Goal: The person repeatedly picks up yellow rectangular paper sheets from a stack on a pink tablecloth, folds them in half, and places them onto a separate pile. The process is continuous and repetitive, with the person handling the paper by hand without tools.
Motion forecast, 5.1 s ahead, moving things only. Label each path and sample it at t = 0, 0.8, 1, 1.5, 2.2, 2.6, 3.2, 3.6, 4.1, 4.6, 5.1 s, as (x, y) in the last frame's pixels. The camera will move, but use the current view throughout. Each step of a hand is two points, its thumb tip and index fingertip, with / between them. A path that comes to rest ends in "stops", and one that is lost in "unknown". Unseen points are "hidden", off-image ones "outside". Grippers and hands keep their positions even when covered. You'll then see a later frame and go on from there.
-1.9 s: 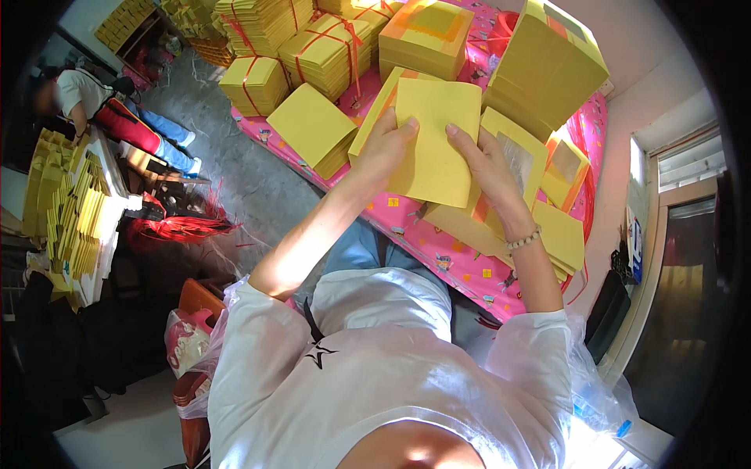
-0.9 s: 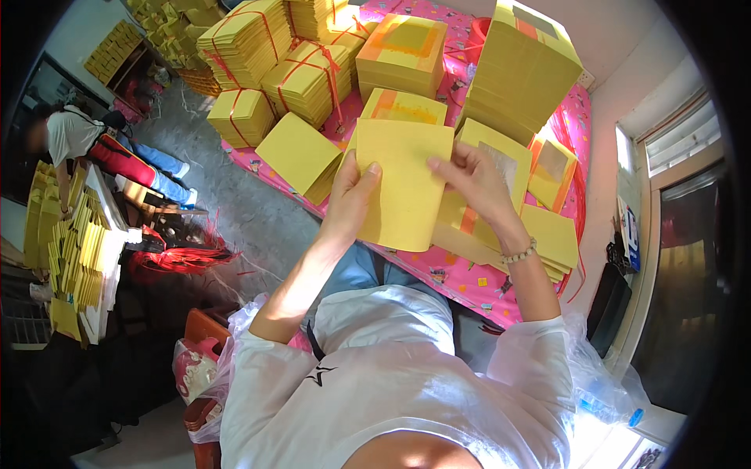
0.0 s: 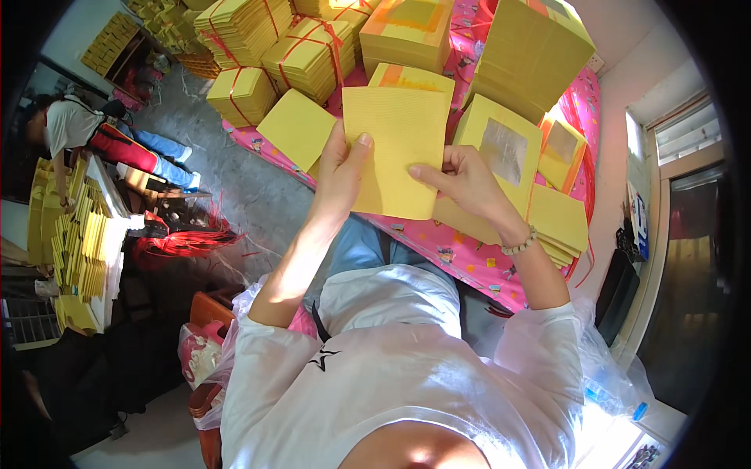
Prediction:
yellow paper sheets with gold foil: (394, 152) (380, 173) (376, 194) (357, 196) (299, 123) (308, 128) (307, 127) (305, 128) (305, 126) (298, 126) (298, 126)
yellow paper sheets with gold foil: (413, 79) (413, 79) (413, 79) (413, 79) (413, 79) (413, 79) (391, 111) (391, 110) (393, 110) (406, 94) (405, 111)
left hand: (368, 133)/(373, 118) (354, 162)/(354, 139) (354, 183)/(354, 160) (336, 190)/(336, 171) (279, 127)/(283, 121) (291, 129)/(293, 125) (294, 132)/(286, 133) (286, 134)/(267, 136) (298, 137)/(269, 125) (385, 132)/(392, 120) (387, 136)/(396, 118)
right hand: (414, 170)/(411, 171) (412, 147)/(413, 155) (407, 153)/(408, 160) (388, 189)/(398, 198) (421, 163)/(420, 147) (414, 180)/(415, 152) (415, 161)/(423, 159) (415, 156)/(422, 155) (413, 154)/(422, 155) (424, 134)/(435, 119) (426, 137)/(449, 86)

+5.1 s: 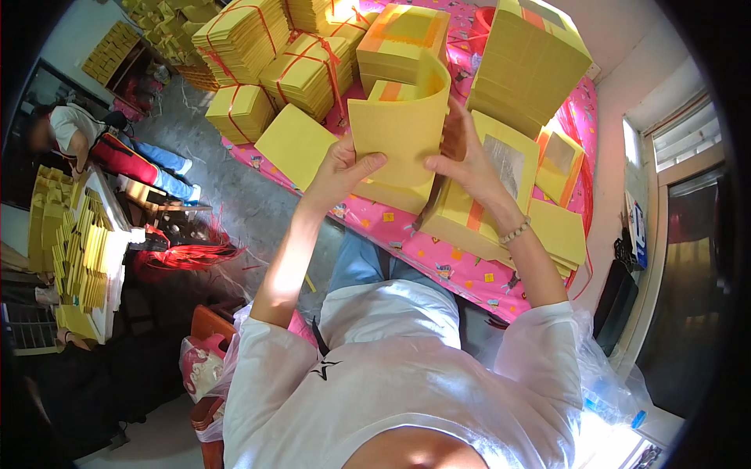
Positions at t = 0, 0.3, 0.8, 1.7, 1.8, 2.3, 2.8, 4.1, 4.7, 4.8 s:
yellow paper sheets with gold foil: (401, 135) (419, 131) (420, 147) (422, 150) (423, 149) (421, 151) (420, 150) (407, 185) (389, 193) (389, 191)
left hand: (384, 157)/(393, 138) (395, 152)/(385, 129) (402, 128)/(407, 113) (409, 128)/(416, 122) (409, 128)/(413, 120) (403, 129)/(405, 117) (405, 135)/(403, 112) (382, 168)/(383, 148) (365, 171)/(366, 146) (363, 168)/(365, 143)
right hand: (423, 158)/(446, 103) (419, 164)/(422, 126) (432, 151)/(429, 137) (438, 145)/(431, 138) (439, 141)/(434, 134) (438, 140)/(428, 146) (439, 151)/(431, 145) (442, 148)/(438, 150) (422, 181)/(422, 187) (418, 185)/(415, 188)

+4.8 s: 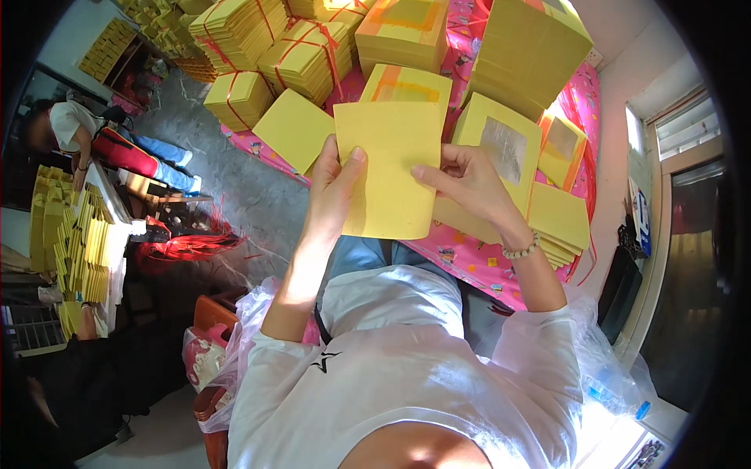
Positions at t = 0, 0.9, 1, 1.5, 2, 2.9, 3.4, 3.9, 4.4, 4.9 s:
yellow paper sheets with gold foil: (388, 170) (355, 138) (352, 141) (335, 172) (286, 122) (298, 125) stops
yellow paper sheets with gold foil: (408, 87) (408, 87) (408, 87) (408, 87) (408, 87) (408, 87) (408, 87) (408, 87) (395, 114) (396, 111)
left hand: (363, 149)/(364, 124) (321, 139)/(320, 121) (320, 142)/(318, 125) (322, 170)/(328, 154) (272, 128)/(275, 122) (280, 138)/(259, 130) (310, 133)/(320, 108) (328, 132)/(322, 109) (320, 125)/(314, 100) (352, 151)/(350, 129)
right hand: (419, 165)/(415, 169) (405, 190)/(414, 199) (404, 193)/(414, 200) (397, 161)/(398, 162) (424, 170)/(423, 144) (421, 179)/(423, 150) (421, 181)/(421, 149) (421, 181)/(420, 149) (418, 166)/(428, 170) (420, 159)/(432, 166)

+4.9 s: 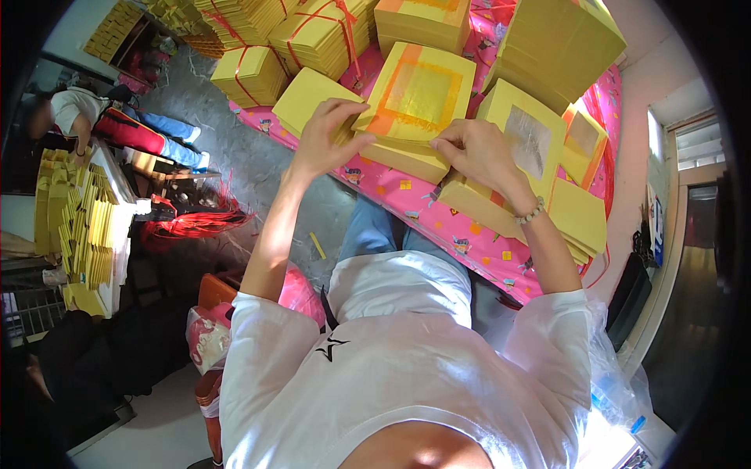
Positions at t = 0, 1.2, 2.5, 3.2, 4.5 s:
yellow paper sheets with gold foil: (419, 93) (427, 85) (448, 108) (446, 112) (458, 124)
left hand: (368, 131)/(367, 109) (387, 123)/(394, 106) (424, 103)/(424, 84) (429, 94)/(428, 69) (424, 112)/(420, 86)
right hand: (441, 145)/(452, 152) (442, 130)/(447, 130) (451, 119)/(451, 99) (455, 117)/(452, 100) (464, 135)/(457, 119)

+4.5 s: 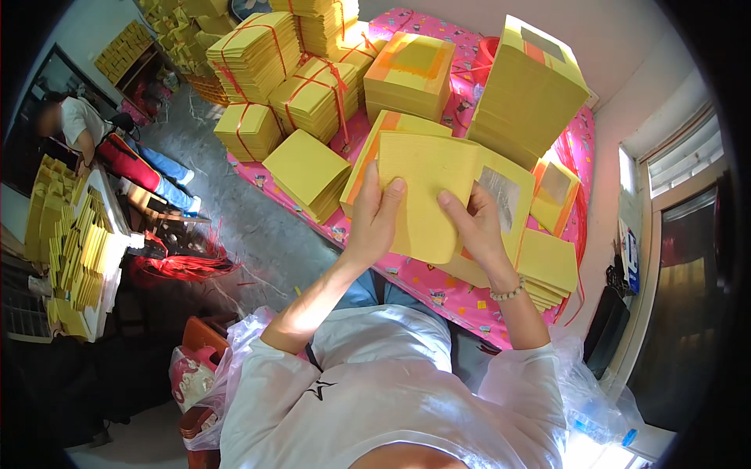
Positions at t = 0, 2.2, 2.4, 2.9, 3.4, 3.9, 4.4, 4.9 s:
yellow paper sheets with gold foil: (425, 195) (367, 183) (355, 187) (290, 184) (304, 167) stops
yellow paper sheets with gold foil: (405, 123) (405, 123) (405, 123) (405, 123) (405, 123) (405, 123) (393, 167) (396, 162)
left hand: (402, 180)/(400, 155) (344, 165)/(348, 148) (325, 171)/(325, 153) (270, 188)/(277, 177) (289, 166)/(290, 161) (289, 167)/(284, 166) (290, 166)/(276, 168) (284, 172)/(259, 173)
right hand: (436, 199)/(432, 184) (403, 220)/(409, 228) (397, 224)/(401, 232) (406, 220)/(405, 214) (417, 216)/(421, 201) (413, 228)/(417, 203) (413, 213)/(421, 213) (417, 204)/(421, 204)

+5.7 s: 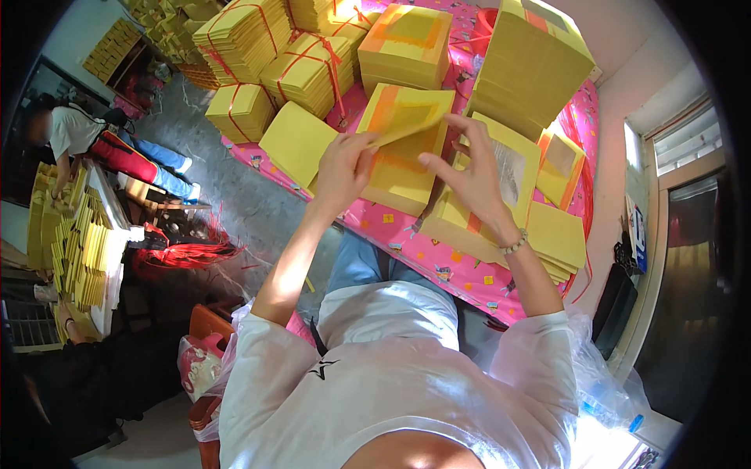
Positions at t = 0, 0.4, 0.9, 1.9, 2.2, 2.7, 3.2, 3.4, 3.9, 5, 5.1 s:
yellow paper sheets with gold foil: (410, 122) (409, 148) (418, 156) (422, 159) (427, 165) (424, 174) (411, 166) (410, 166) (405, 174) (385, 185) (377, 183)
left hand: (370, 154)/(377, 139) (384, 171)/(392, 148) (405, 168)/(390, 126) (407, 148)/(408, 126) (408, 155)/(408, 130) (401, 161)/(400, 139) (393, 143)/(403, 137) (394, 144)/(405, 138) (387, 155)/(393, 142) (361, 166)/(369, 149) (352, 168)/(358, 148)
right hand: (425, 158)/(449, 122) (421, 176)/(427, 128) (423, 169)/(424, 146) (428, 157)/(426, 145) (427, 171)/(433, 147) (423, 183)/(428, 158) (418, 157)/(418, 153) (418, 154)/(417, 151) (426, 161)/(423, 159) (414, 191)/(408, 199) (408, 197)/(407, 208)

